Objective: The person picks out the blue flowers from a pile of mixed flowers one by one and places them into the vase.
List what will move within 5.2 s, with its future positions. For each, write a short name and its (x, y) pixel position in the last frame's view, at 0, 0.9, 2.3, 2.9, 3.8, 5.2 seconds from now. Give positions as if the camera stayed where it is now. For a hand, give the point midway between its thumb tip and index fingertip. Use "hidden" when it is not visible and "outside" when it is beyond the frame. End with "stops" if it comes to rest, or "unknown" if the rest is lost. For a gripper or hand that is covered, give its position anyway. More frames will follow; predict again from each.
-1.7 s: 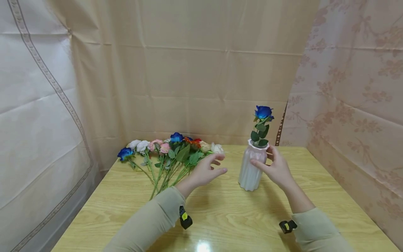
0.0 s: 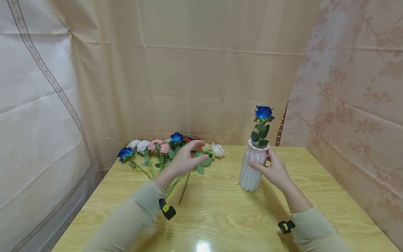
left hand: (208, 149) (191, 139) (156, 134) (149, 138) (146, 154) (145, 172)

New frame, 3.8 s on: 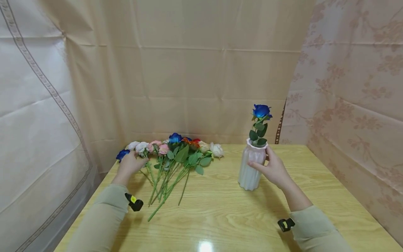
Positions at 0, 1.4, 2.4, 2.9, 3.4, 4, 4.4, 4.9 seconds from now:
left hand: (144, 155) (144, 174) (142, 180) (141, 180) (138, 178) (138, 174) (142, 168) (145, 164)

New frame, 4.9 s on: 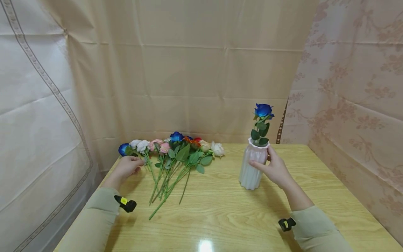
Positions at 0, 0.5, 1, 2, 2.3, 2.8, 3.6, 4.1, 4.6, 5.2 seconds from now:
blue rose: (130, 151) (140, 136) (144, 126) (158, 109) (164, 113) (188, 123) (208, 124) stops
left hand: (146, 163) (148, 158) (153, 153) (162, 145) (166, 149) (186, 158) (206, 161) stops
right hand: (255, 150) (255, 151) (255, 151) (256, 151) (256, 151) (256, 150) (256, 151) (256, 151) (258, 149) (270, 143)

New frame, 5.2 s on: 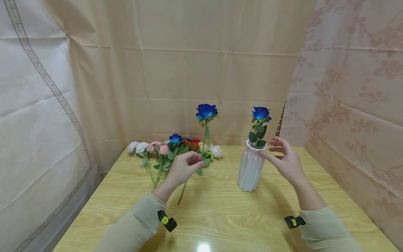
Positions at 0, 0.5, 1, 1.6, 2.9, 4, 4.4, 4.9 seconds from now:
blue rose: (206, 124) (204, 125) (203, 126) (203, 127) (210, 128) (216, 135) (215, 137) (217, 139)
left hand: (205, 162) (202, 163) (199, 164) (199, 164) (206, 166) (215, 172) (216, 173) (217, 175)
right hand: (267, 145) (271, 142) (266, 144) (251, 148) (223, 154) (217, 156) stops

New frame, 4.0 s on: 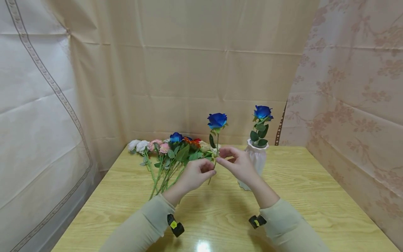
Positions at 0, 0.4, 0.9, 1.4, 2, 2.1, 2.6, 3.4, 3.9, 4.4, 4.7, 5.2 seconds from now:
blue rose: (217, 134) (217, 136) (218, 138) (218, 136) (227, 131) (228, 129) (238, 120) (262, 106) (279, 98) (295, 91) (304, 90) (324, 101)
left hand: (216, 171) (217, 172) (218, 174) (218, 174) (212, 169) (211, 168) (213, 158) (217, 150) (222, 144) (228, 140) (231, 139) (234, 139)
right hand: (218, 155) (217, 156) (218, 157) (219, 155) (227, 151) (229, 149) (237, 142) (256, 129) (270, 120) (282, 113) (289, 111) (297, 110)

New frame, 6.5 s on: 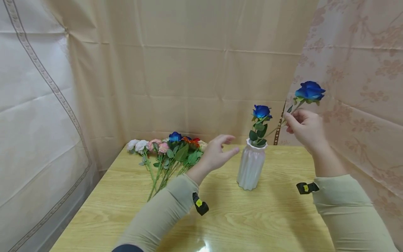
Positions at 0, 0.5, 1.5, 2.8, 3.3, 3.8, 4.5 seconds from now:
blue rose: (302, 102) (292, 110) (273, 121) (265, 131) (268, 130) (267, 137) (267, 137)
left hand: (238, 143) (240, 148) (240, 153) stops
right hand: (286, 119) (278, 125) (263, 137) (259, 142) (263, 140) (272, 135) (280, 131)

